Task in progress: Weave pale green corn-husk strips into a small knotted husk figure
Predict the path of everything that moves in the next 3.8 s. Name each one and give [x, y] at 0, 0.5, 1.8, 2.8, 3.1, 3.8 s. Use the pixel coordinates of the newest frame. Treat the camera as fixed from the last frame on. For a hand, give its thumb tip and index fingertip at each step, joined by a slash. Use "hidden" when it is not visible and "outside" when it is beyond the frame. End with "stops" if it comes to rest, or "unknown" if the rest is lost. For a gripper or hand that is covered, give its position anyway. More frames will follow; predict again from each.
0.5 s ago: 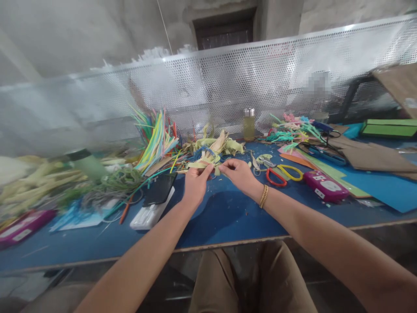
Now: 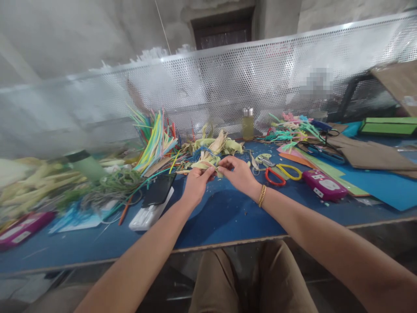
left hand: [217, 167]/[214, 170] [221, 171]/[215, 170] [226, 181]/[218, 167] [225, 175]/[219, 162] [223, 174]/[217, 169] [219, 173]/[216, 171]
right hand: [220, 169]/[221, 168] [221, 169]/[224, 170] [226, 163]/[231, 161] [227, 159]/[231, 158] [222, 165]/[222, 164] [229, 157]/[232, 155]

